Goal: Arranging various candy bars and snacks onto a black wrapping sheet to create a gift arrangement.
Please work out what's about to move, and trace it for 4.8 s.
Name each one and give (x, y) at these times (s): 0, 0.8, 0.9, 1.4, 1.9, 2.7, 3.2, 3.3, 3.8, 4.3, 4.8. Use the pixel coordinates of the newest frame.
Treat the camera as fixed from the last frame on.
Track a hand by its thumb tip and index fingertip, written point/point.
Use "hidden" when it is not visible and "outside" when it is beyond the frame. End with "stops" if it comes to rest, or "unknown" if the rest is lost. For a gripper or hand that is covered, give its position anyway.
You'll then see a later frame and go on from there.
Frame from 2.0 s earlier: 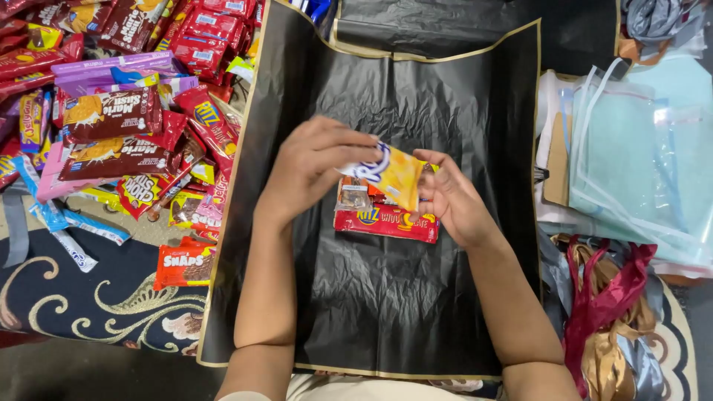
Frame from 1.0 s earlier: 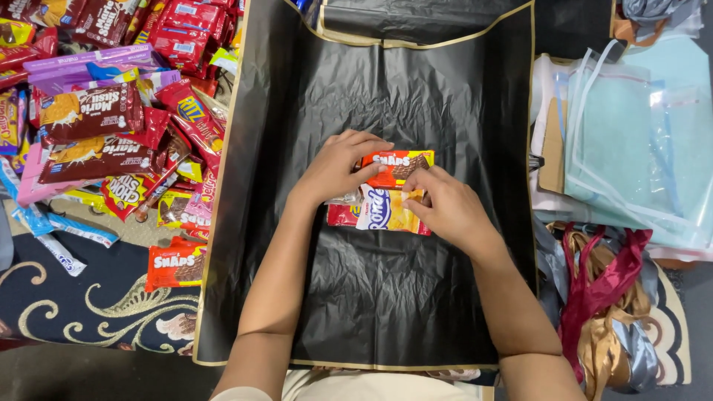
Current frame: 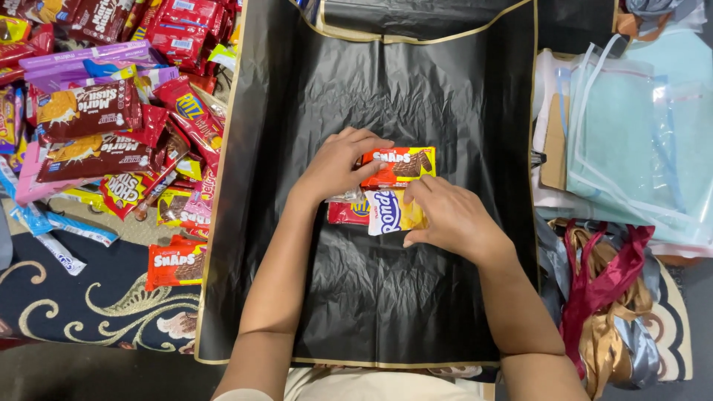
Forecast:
right hand: (412, 244)/(409, 203) (406, 246)/(402, 191) (403, 241)/(401, 192) (402, 235)/(401, 190) (411, 236)/(409, 188) (407, 228)/(408, 205) (407, 226)/(408, 202) (407, 226)/(408, 203) (419, 222)/(416, 207) (402, 223)/(403, 209) (414, 213)/(417, 205)

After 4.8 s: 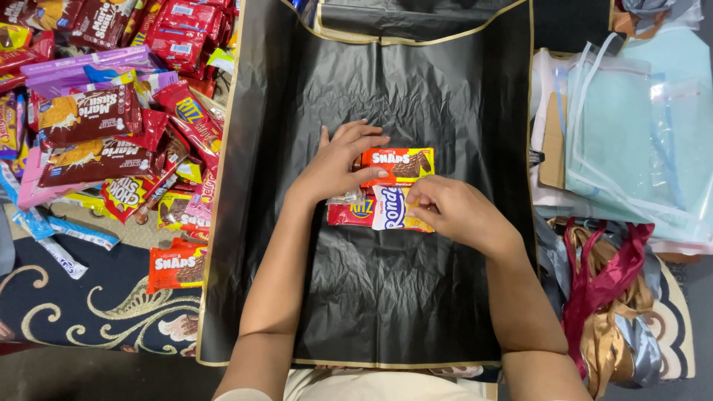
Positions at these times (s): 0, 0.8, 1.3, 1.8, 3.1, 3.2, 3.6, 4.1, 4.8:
small brown and clear snack packet: (345, 193) (347, 173) (348, 172) (348, 172) hidden hidden hidden hidden hidden
left hand: (388, 173)/(388, 144) (340, 154)/(341, 127) (354, 171)/(353, 136) (354, 170)/(354, 140) (230, 128)/(213, 111) (232, 122)/(218, 119) (194, 125)/(193, 122) (185, 174)/(185, 157) (206, 131)/(192, 142)
right hand: (413, 212)/(416, 204) (410, 199)/(409, 179) (411, 191)/(409, 173) (411, 193)/(406, 176) (409, 193)/(405, 174) (408, 194)/(404, 173) (410, 192)/(406, 174) (411, 191)/(405, 174) (408, 190)/(406, 168)

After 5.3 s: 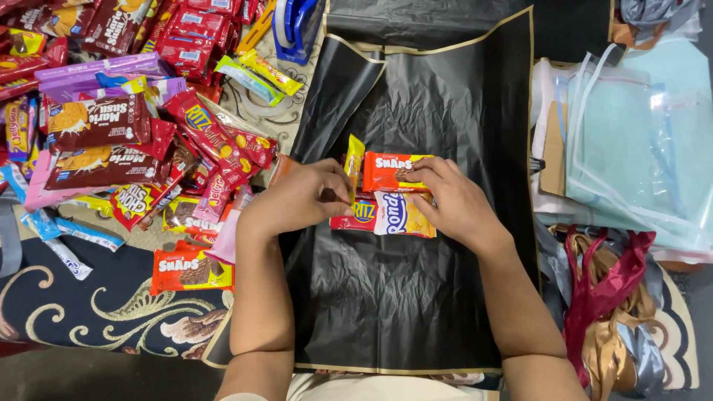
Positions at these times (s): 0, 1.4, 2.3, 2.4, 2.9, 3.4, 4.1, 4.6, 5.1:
slim yellow candy bar: (352, 167) (328, 161) (333, 174) (333, 176) (348, 196) (347, 191) stops
left hand: (349, 210)/(348, 203) (330, 177)/(324, 129) (344, 180)/(342, 143) (342, 185)/(343, 144) (351, 177)/(352, 160) (345, 172)/(340, 158) (358, 168)/(354, 152) (346, 163)/(347, 151) (351, 172)/(347, 153)

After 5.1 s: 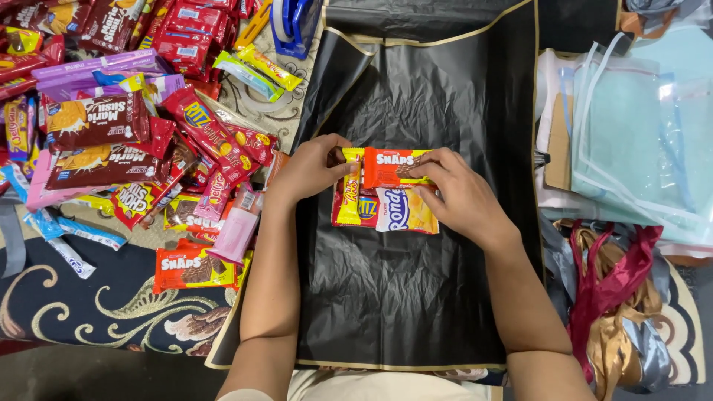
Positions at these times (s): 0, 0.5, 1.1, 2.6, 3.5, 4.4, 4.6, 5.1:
slim yellow candy bar: (351, 186) (350, 184) (352, 187) (345, 182) (233, 139) (348, 181) (354, 182) (356, 183)
left hand: (352, 168)/(348, 148) (350, 167)/(343, 147) (350, 170)/(342, 153) (346, 165)/(342, 145) (237, 135)/(221, 111) (351, 163)/(353, 136) (357, 164)/(352, 143) (357, 165)/(349, 149)
right hand: (417, 190)/(413, 178) (419, 187)/(414, 176) (432, 176)/(445, 152) (433, 175)/(444, 150) (419, 167)/(426, 141) (417, 174)/(414, 156) (415, 177)/(412, 161) (412, 181)/(408, 165)

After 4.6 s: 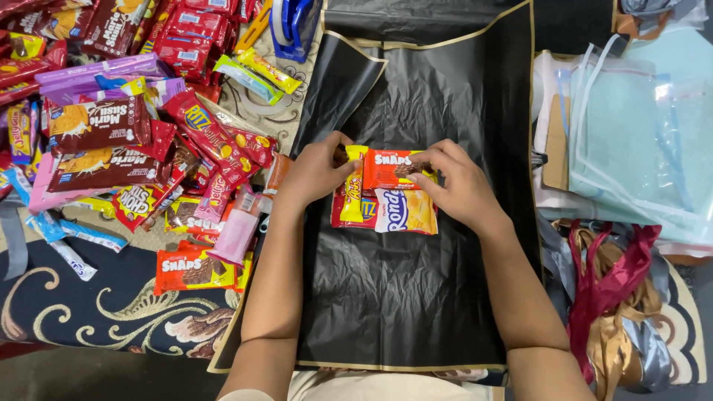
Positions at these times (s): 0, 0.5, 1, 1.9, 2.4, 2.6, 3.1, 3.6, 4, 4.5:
yellow and white Ronde packet: (405, 211) (405, 211) (405, 211) (405, 211) (405, 211) (405, 211) (405, 211) (405, 198) (453, 138) (432, 147)
orange Snaps packet: (399, 169) (399, 169) (400, 169) (400, 171) (410, 164) (440, 135) (442, 133) (437, 129) stops
slim yellow candy bar: (353, 184) (355, 184) (356, 187) (353, 187) (352, 188) (352, 188) (333, 155) (349, 134) (334, 119) (344, 125)
left hand: (356, 166)/(351, 146) (356, 168)/(348, 151) (356, 162)/(349, 145) (356, 183)/(347, 148) (355, 184)/(346, 149) (354, 182)/(346, 148) (337, 157)/(330, 123) (340, 145)/(346, 118) (323, 145)/(329, 124) (338, 160)/(348, 149)
right hand: (414, 179)/(410, 163) (411, 183)/(406, 167) (412, 182)/(407, 168) (414, 175)/(421, 154) (421, 174)/(434, 150) (442, 140)/(466, 131) (427, 165)/(434, 151) (414, 197)/(418, 182) (459, 136)/(472, 132) (399, 189)/(402, 155)

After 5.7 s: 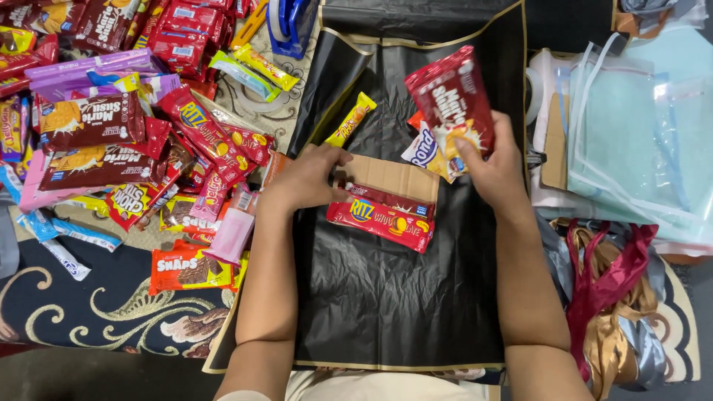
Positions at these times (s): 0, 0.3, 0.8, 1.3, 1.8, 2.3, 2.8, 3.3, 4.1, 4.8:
maroon Marie Susu biscuit pack: (451, 110) (463, 116) (463, 109) (406, 120) (395, 114) (395, 98) stops
red Ritz pack stacked on a maroon biscuit pack: (380, 218) (384, 219) (366, 136) (384, 116) (376, 117) (372, 113) stops
large pink wafer pack: (57, 186) (57, 186) (57, 186) (57, 186) (57, 186) (57, 186) (50, 182) (50, 180) (8, 185) (401, 182)
maroon Marie Susu biscuit pack: (97, 166) (97, 166) (97, 166) (97, 166) (97, 166) (97, 166) (100, 163) (95, 160) (98, 168) (102, 181)
left hand: (348, 197)/(347, 164) (371, 230)/(380, 185) (362, 147)/(349, 134) (397, 147)/(364, 109) (367, 138)/(365, 109) (183, 132)/(153, 118) (62, 170)/(54, 171) (51, 185)/(43, 178) (12, 207)/outside (379, 187)/(395, 177)
right hand: (445, 141)/(467, 113) (461, 136)/(488, 107) (461, 131)/(463, 116) (406, 160)/(435, 121) (410, 158)/(406, 151) (395, 166)/(388, 161) (390, 167)/(390, 166) (392, 168)/(392, 167) (396, 163)/(394, 161) (424, 175)/(421, 148)

